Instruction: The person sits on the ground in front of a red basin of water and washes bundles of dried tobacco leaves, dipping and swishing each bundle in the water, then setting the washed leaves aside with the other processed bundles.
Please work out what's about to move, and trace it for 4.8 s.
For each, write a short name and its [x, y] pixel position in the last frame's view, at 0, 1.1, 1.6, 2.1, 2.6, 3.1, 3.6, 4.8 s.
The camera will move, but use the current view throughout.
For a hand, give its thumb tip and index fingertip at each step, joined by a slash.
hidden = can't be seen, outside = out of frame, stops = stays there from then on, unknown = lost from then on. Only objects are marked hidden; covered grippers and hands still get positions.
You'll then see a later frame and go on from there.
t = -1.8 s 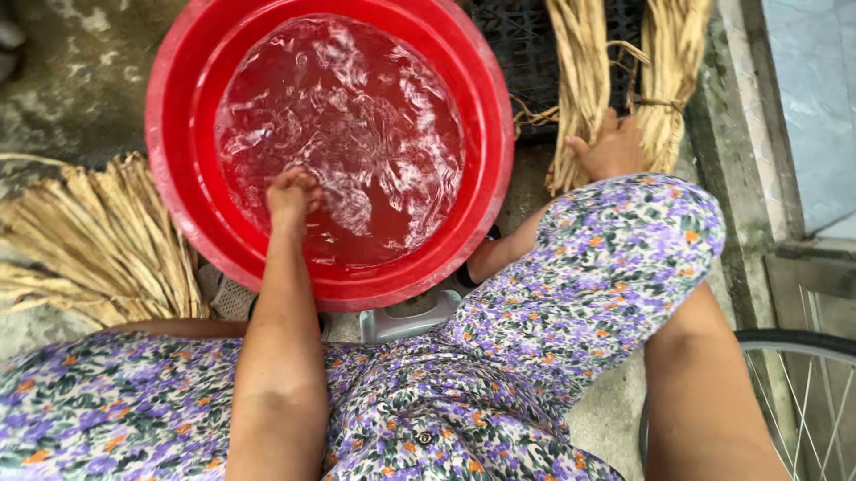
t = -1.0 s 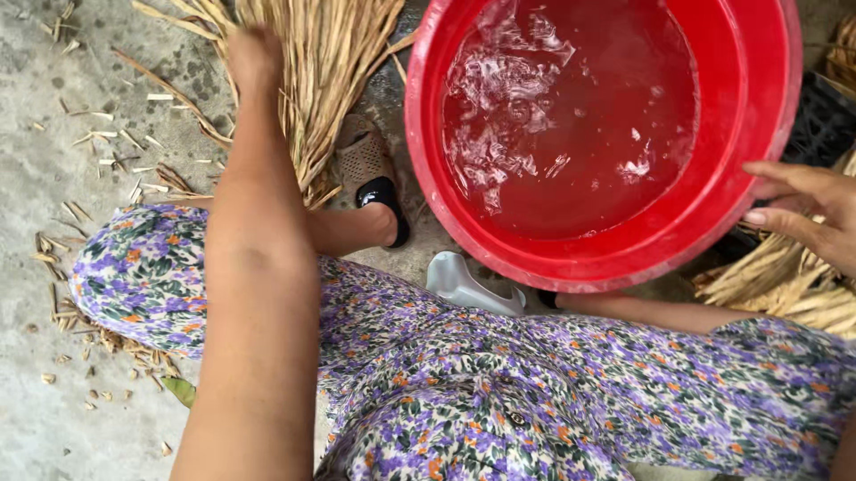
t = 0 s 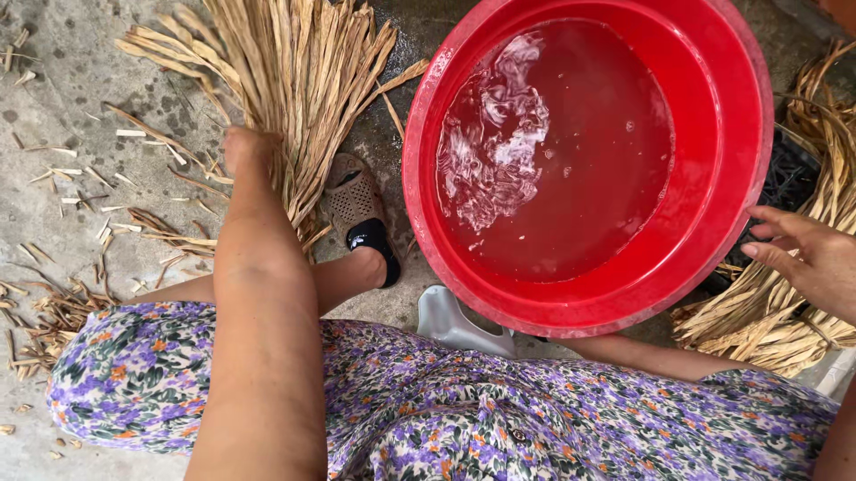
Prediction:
bundle of dried leaves: [234, 80] [73, 49] [494, 192] [631, 140] [592, 133] [556, 125] [573, 151] [522, 210]
left hand: [283, 135]/[228, 131] outside [489, 201]/[503, 156] [607, 34]/[610, 7] [538, 213]/[511, 148] [480, 203]/[478, 205] [502, 211]/[479, 214] [431, 222]/[426, 203]
right hand: [750, 251]/[759, 209] [697, 213]/[723, 144] [507, 182]/[535, 154] [573, 141]/[627, 121] [538, 162]/[542, 169] [511, 158]/[485, 172] [529, 162]/[529, 164] [541, 196]/[539, 191]

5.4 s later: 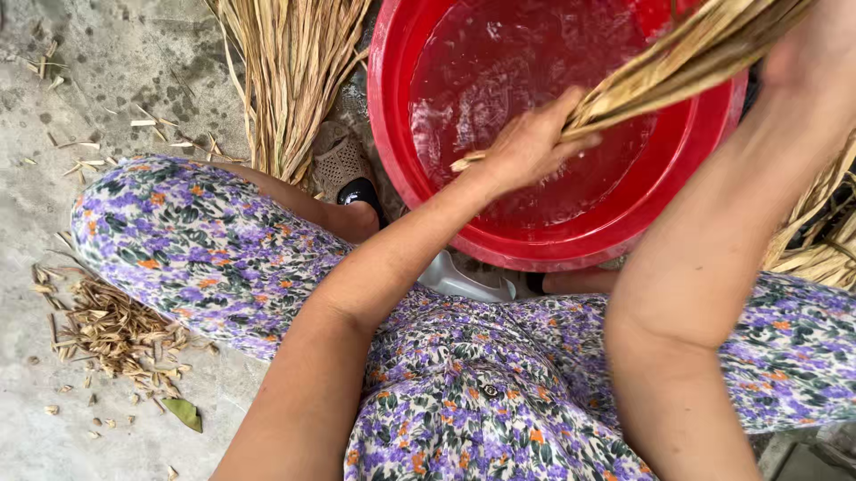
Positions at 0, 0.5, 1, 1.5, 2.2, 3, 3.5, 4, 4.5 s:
bundle of dried leaves: [682, 67] [508, 86] [513, 94] [535, 98] [567, 102] stops
long dried leaf strand: hidden hidden hidden hidden [523, 134] [522, 128] outside [434, 62] [532, 89]
left hand: [593, 141]/[579, 111] [476, 120]/[459, 97] [471, 148]/[458, 119] [487, 161]/[491, 149] [497, 169]/[491, 183] [440, 143]/[440, 163] [387, 76]/[393, 54] [458, 134]/[471, 135] [478, 151]/[481, 168]

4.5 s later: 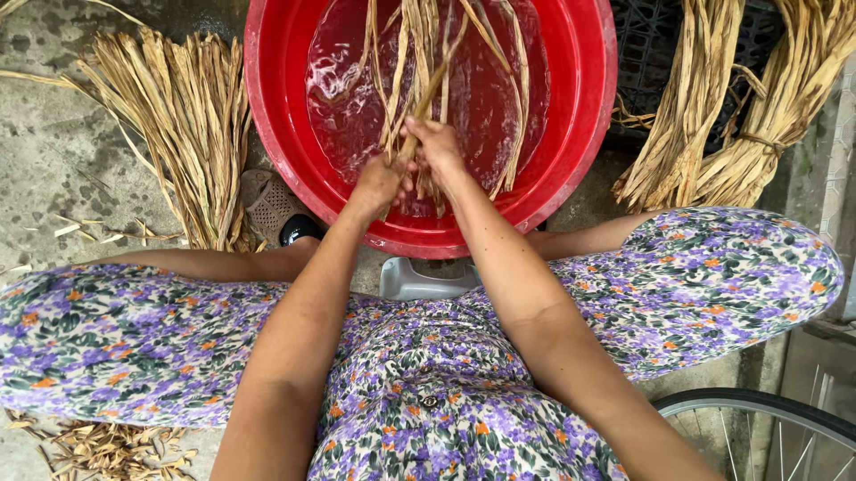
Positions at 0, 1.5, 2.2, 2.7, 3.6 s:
long dried leaf strand: [435, 80] [399, 102] [329, 96] [121, 26] [421, 58]
left hand: [405, 154]/[414, 169] [397, 159]/[402, 177] [340, 144]/[353, 160] [147, 55]/[164, 40] [419, 141]/[426, 143]
right hand: [410, 121]/[402, 124] [472, 75]/[465, 93] [495, 71]/[480, 90] [500, 122]/[497, 126] [441, 77]/[435, 72]

